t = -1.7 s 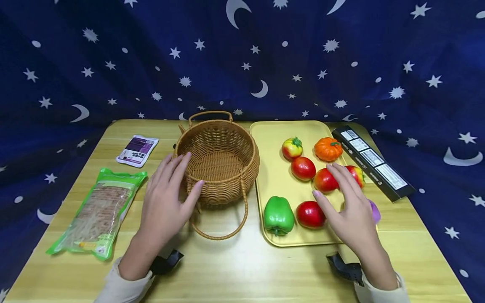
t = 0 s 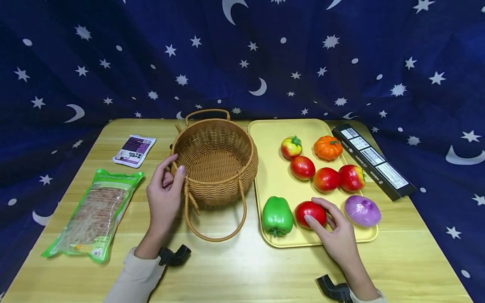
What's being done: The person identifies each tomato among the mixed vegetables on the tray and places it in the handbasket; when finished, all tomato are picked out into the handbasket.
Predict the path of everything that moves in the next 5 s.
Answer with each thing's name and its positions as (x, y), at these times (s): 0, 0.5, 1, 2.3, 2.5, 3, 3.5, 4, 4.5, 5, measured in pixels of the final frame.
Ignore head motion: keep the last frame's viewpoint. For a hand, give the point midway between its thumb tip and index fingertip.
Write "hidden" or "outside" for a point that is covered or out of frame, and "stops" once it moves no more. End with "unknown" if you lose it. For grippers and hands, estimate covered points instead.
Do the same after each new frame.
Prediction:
dark red tomato: (310, 215) (309, 214) (311, 207) (276, 158) (271, 152) (250, 139) (230, 134) (210, 137) (203, 146) (213, 169)
right hand: (316, 210) (317, 209) (316, 201) (282, 152) (275, 144) (252, 131) (228, 127) (204, 132) (197, 142) (199, 144)

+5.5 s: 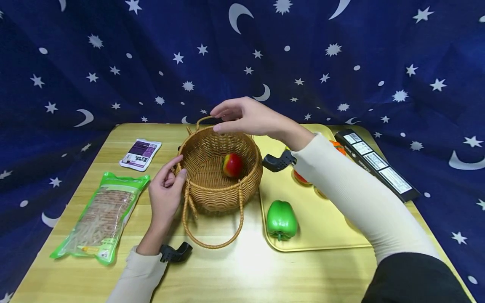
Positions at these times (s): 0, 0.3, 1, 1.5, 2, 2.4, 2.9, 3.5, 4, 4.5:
red and yellow tomato: hidden hidden (328, 184) (328, 184) (329, 184) (324, 185) (325, 185) (327, 184) (323, 179) (317, 169)
right hand: (218, 122) (259, 126) (337, 165) (336, 177) (334, 179) (328, 183) (329, 182) (332, 181) (329, 176) (322, 167)

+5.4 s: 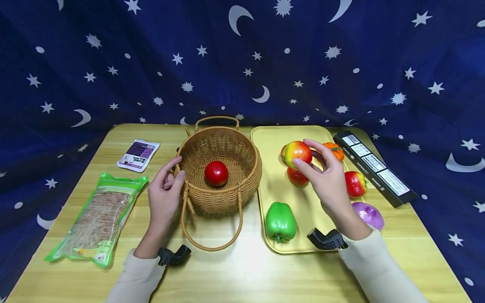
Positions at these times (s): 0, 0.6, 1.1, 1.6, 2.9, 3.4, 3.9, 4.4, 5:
red and yellow tomato: (298, 155) (283, 143) (260, 135) (237, 131) (202, 154) (198, 178) stops
right hand: (306, 149) (290, 137) (264, 130) (239, 125) (200, 148) (196, 157) (204, 144) (274, 128) (315, 149)

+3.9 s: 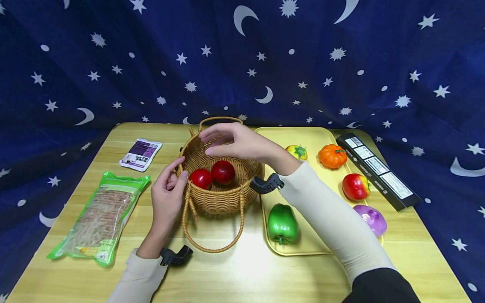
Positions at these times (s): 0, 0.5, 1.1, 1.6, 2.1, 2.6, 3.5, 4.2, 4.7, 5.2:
red tomato with yellow top: (355, 187) (355, 187) (355, 187) (355, 187) (355, 187) (357, 186) (354, 181) (341, 173) (320, 169) (301, 162)
right hand: (208, 144) (278, 130) (319, 151) (330, 164) (370, 166) (369, 177) (365, 173) (351, 167) (327, 163) (310, 157)

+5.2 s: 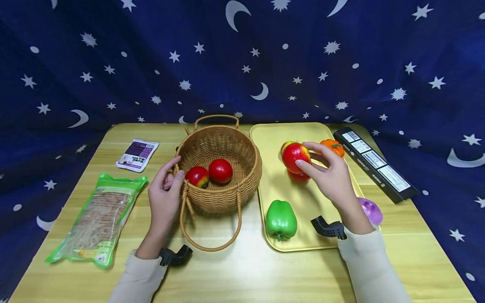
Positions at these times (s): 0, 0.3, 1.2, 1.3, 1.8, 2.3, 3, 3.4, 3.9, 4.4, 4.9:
red tomato with yellow top: (296, 158) (287, 156) (246, 140) (239, 139) (225, 141) (215, 144) (212, 150) (205, 161) stops
right hand: (306, 153) (299, 151) (254, 132) (246, 131) (228, 134) (216, 136) (210, 143) (206, 139) (223, 122) (285, 132) (307, 158)

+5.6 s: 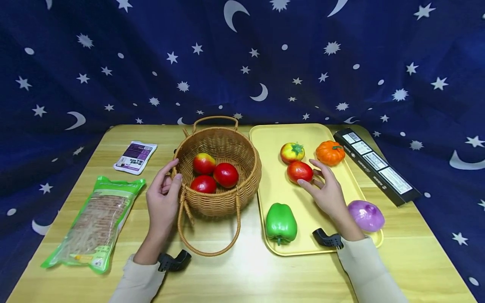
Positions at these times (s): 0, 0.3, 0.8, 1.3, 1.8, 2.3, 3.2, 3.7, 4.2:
orange-red tomato: (300, 173) (300, 172) (300, 173) (301, 173) (302, 172) (304, 169) (302, 154) (299, 137) (284, 129)
right hand: (312, 171) (313, 171) (313, 173) (312, 173) (314, 173) (317, 169) (316, 154) (313, 135) (297, 126)

